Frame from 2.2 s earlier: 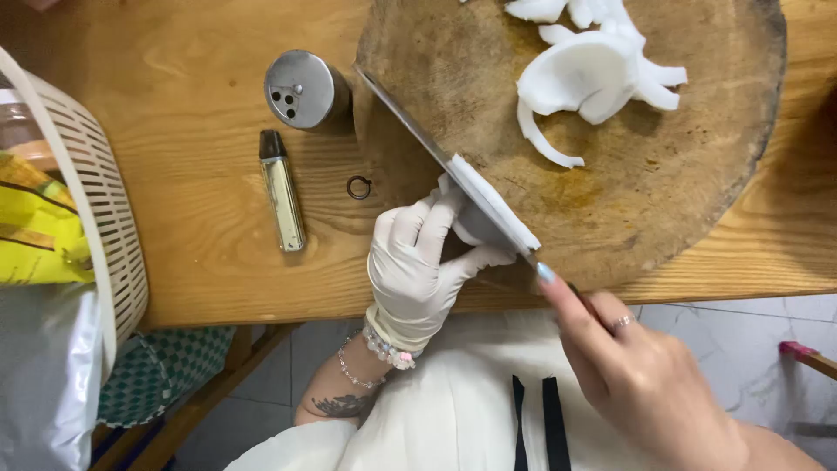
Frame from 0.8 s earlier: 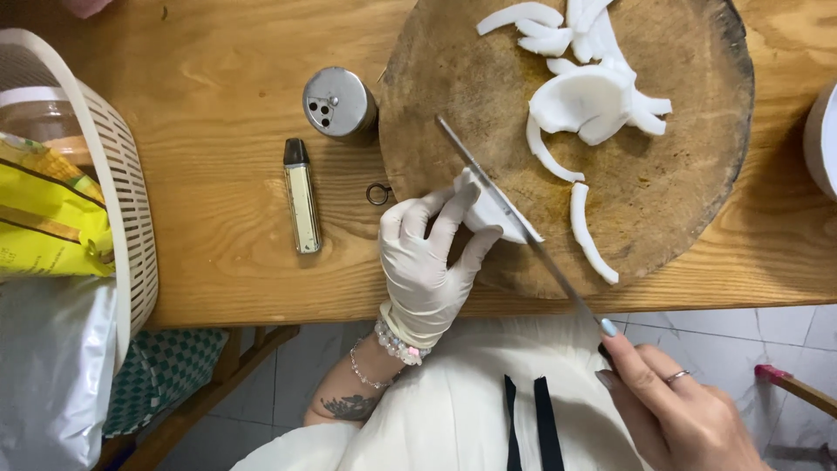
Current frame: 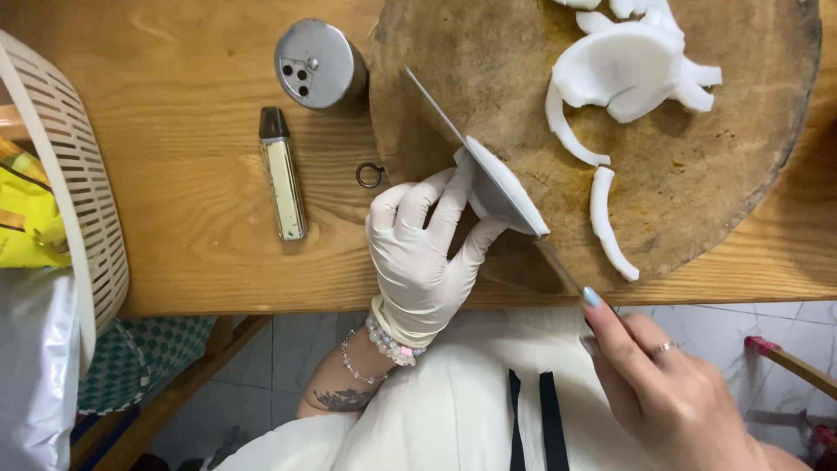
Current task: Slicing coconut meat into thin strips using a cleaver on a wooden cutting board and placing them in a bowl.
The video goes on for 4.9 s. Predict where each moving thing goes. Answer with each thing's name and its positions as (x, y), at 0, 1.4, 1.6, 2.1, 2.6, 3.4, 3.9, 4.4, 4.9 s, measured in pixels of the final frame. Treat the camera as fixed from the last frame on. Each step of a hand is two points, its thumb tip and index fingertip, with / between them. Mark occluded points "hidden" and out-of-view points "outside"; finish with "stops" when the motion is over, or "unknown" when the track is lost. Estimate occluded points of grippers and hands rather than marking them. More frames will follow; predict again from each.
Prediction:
steel cleaver with red-brown handle: (507, 207) (526, 220) (525, 223) (486, 197) (530, 219) (511, 216) (503, 237) (491, 205) (521, 222)
triangular piece of coconut meat: (497, 194) (489, 208) (489, 206) (484, 197) (503, 214) (478, 208) (482, 197) (483, 196) (475, 195)
left hand: (504, 220)/(464, 163) (503, 229)/(463, 176) (503, 224)/(462, 171) (499, 218)/(463, 174) (510, 229)/(475, 175) (497, 223)/(462, 182) (485, 215)/(461, 181) (488, 215)/(454, 171) (489, 216)/(452, 166)
right hand: (600, 346)/(597, 306) (616, 379)/(619, 326) (617, 381)/(616, 332) (587, 334)/(570, 300) (629, 371)/(626, 324) (599, 375)/(601, 317) (589, 381)/(580, 343) (577, 359)/(572, 317) (595, 386)/(604, 334)

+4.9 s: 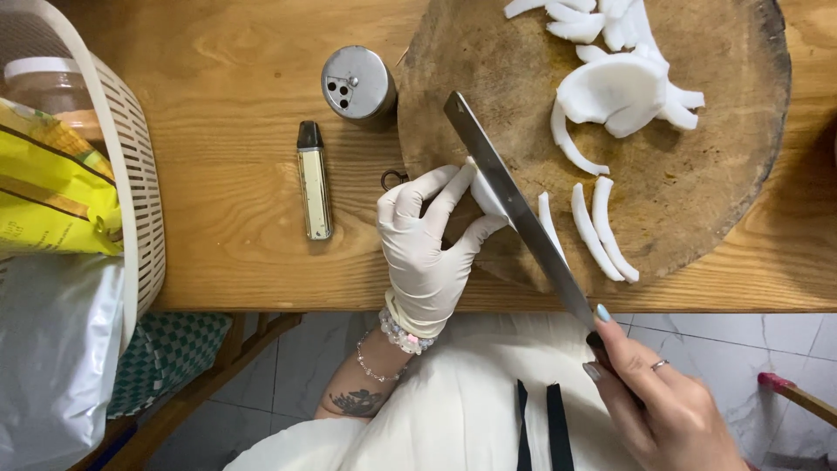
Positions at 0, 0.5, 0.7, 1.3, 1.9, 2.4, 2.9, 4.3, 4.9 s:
steel cleaver with red-brown handle: (527, 225) (526, 222) (527, 221) (525, 221) (523, 220) (506, 196) (518, 205) (715, 169) outside
long coconut strip: (607, 234) (607, 234) (607, 234) (607, 234) (607, 234) (607, 234) (607, 234) (607, 234) (609, 253)
long coconut strip: (590, 235) (590, 235) (590, 235) (590, 235) (590, 235) (590, 235) (590, 235) (590, 235) (592, 262)
left hand: (499, 213)/(467, 168) (458, 204)/(446, 183) (459, 208)/(448, 195) (415, 235)/(392, 174) (487, 198)/(444, 230) (489, 197)/(454, 224) (489, 185)/(466, 216) (490, 197)/(466, 220) (628, 307)/(670, 248)
right hand: (597, 376)/(604, 325) (594, 373)/(598, 317) (593, 371)/(600, 318) (591, 373)/(596, 318) (588, 372)/(594, 321) (585, 346)/(582, 296) (589, 358)/(591, 309) (712, 342)/(779, 264) outside

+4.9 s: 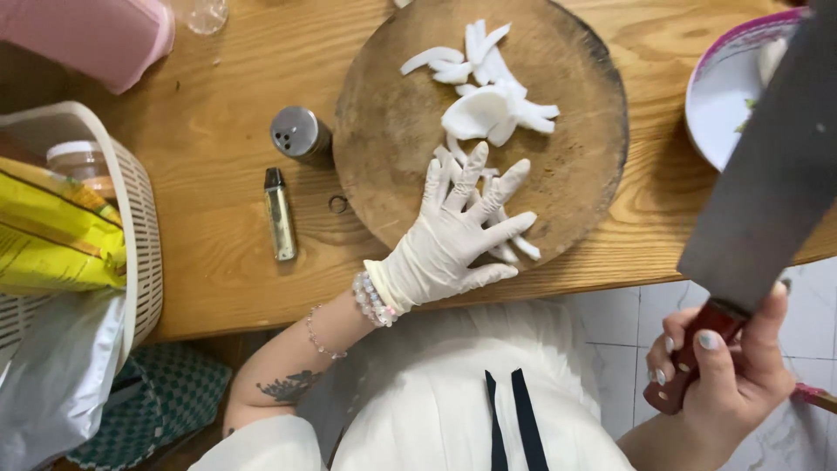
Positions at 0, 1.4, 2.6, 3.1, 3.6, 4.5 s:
steel cleaver with red-brown handle: (769, 177) (739, 178) (468, 224) (456, 229) (465, 225) (454, 235)
large curved piece of coconut meat: (479, 114) (415, 207) (420, 221) (433, 222) (424, 217) (435, 226)
long coconut strip: (513, 235) (487, 134) stops
long coconut strip: (497, 243) (470, 145) stops
left hand: (521, 271)/(532, 214) (406, 208)/(363, 154) (430, 259)/(423, 252) (430, 258)/(441, 247) (444, 246)/(441, 233) (418, 259)/(444, 242)
right hand: (707, 332)/(787, 294) (681, 346)/(748, 313) (535, 338)/(534, 300) (526, 338)/(522, 301) (531, 342)/(530, 305) (531, 329)/(511, 305)

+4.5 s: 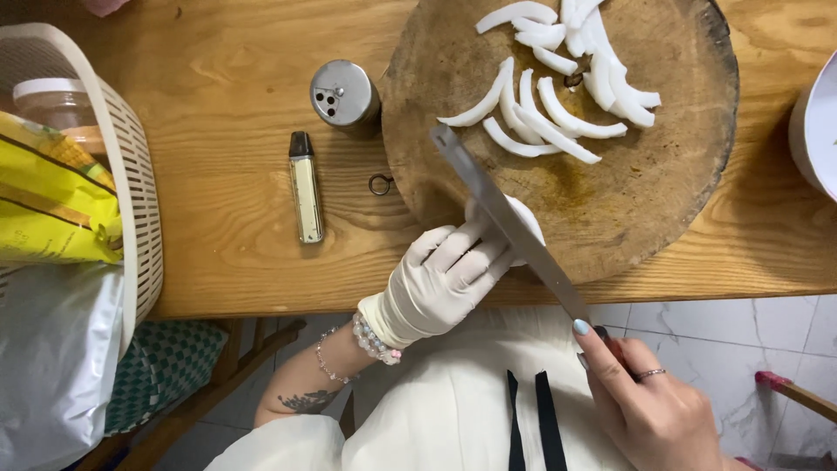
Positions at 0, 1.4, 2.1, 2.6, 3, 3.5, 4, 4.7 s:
steel cleaver with red-brown handle: (519, 235) (530, 259) (490, 195) (594, 213) (527, 247) (524, 261) (529, 253) (538, 241)
large curved piece of coconut meat: (510, 229) (506, 206) (509, 203) (513, 215) (511, 214) (509, 208) (515, 202) (506, 191)
left hand: (485, 266)/(518, 248) (477, 256)/(497, 258) (500, 247)/(531, 232) (489, 246)/(522, 237) (493, 253)/(519, 240) (496, 262)/(498, 255) (492, 253)/(512, 249) (501, 226)/(525, 214)
right hand: (602, 352)/(588, 327) (651, 381)/(599, 327) (611, 299)/(581, 263) (696, 336)/(693, 277) (637, 361)/(625, 327) (603, 401)/(598, 329) (642, 377)/(605, 324) (657, 333)/(637, 300)

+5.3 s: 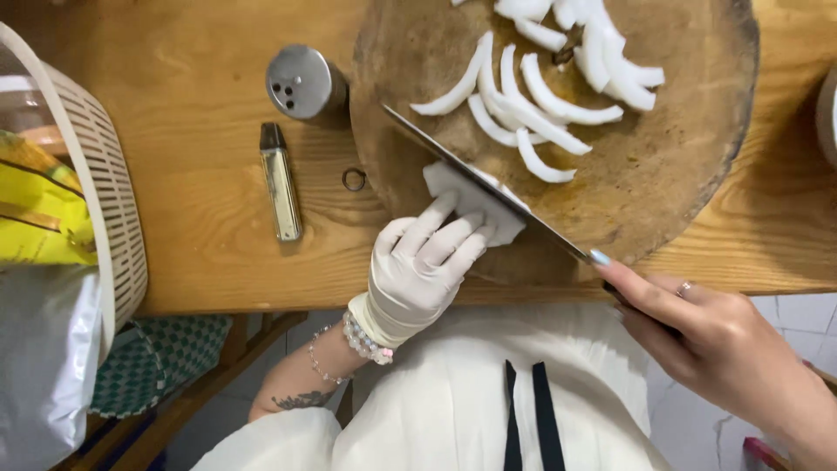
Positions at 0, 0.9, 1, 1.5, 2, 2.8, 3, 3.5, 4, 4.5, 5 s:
steel cleaver with red-brown handle: (497, 194) (491, 246) (495, 247) (492, 236) (451, 192) (472, 231) (474, 232) (501, 233) (520, 260) (529, 273) (548, 281)
large curved piece of coconut meat: (473, 204) (469, 205) (471, 202) (468, 189) (459, 187) (459, 211) (457, 210) (454, 215) (462, 231) stops
small coconut sliver: hidden hidden hidden hidden hidden (496, 235) (494, 234) (528, 239) (541, 268) (551, 283) (566, 289)
left hand: (455, 239)/(490, 224) (451, 253)/(473, 249) (448, 255)/(475, 245) (450, 241)/(475, 232) (467, 231)/(490, 216) (442, 246)/(464, 234) (450, 241)/(464, 229) (432, 245)/(459, 218) (440, 249)/(457, 234) (454, 247)/(458, 235) (456, 242)/(451, 235)
right hand: (630, 316)/(609, 269) (620, 342)/(576, 320) (633, 343)/(584, 321) (620, 334)/(588, 305) (586, 298)/(558, 260) (600, 342)/(578, 306) (603, 340)/(580, 306) (634, 339)/(612, 299) (641, 363)/(620, 326) (650, 383)/(632, 353) (659, 383)/(647, 355)

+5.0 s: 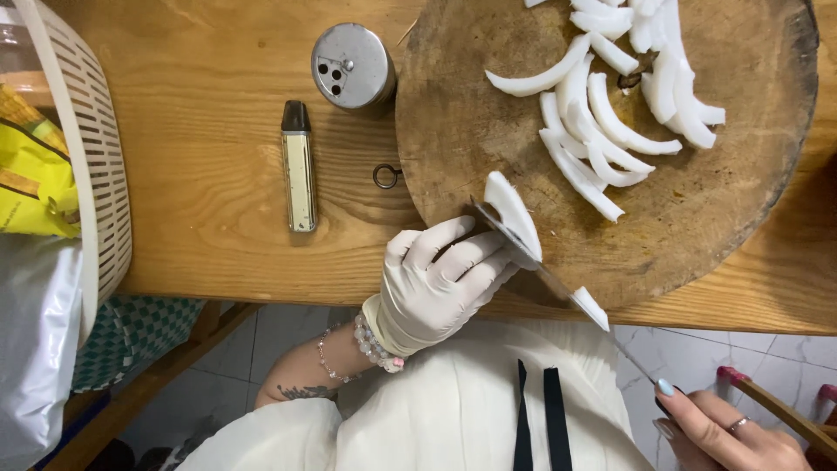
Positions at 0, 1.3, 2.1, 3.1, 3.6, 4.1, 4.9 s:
steel cleaver with red-brown handle: (573, 298) (609, 233) (533, 280) (575, 301) (545, 304) stops
large curved piece of coconut meat: (517, 249) (523, 294) hidden hidden hidden hidden hidden
small coconut sliver: (591, 309) (657, 239) (567, 272) (607, 306) (562, 221) hidden hidden
left hand: (511, 259)/(509, 251) (508, 313)/(499, 284) (628, 384)/(647, 354) (604, 298)/(595, 282) (566, 225)/(548, 203) (644, 183)/(599, 170) (594, 197)/(620, 152)
right hand: (677, 412)/(673, 385) (695, 346)/(738, 328) (651, 352)/(670, 335) (655, 359)/(674, 335) (655, 369)/(675, 345) stops

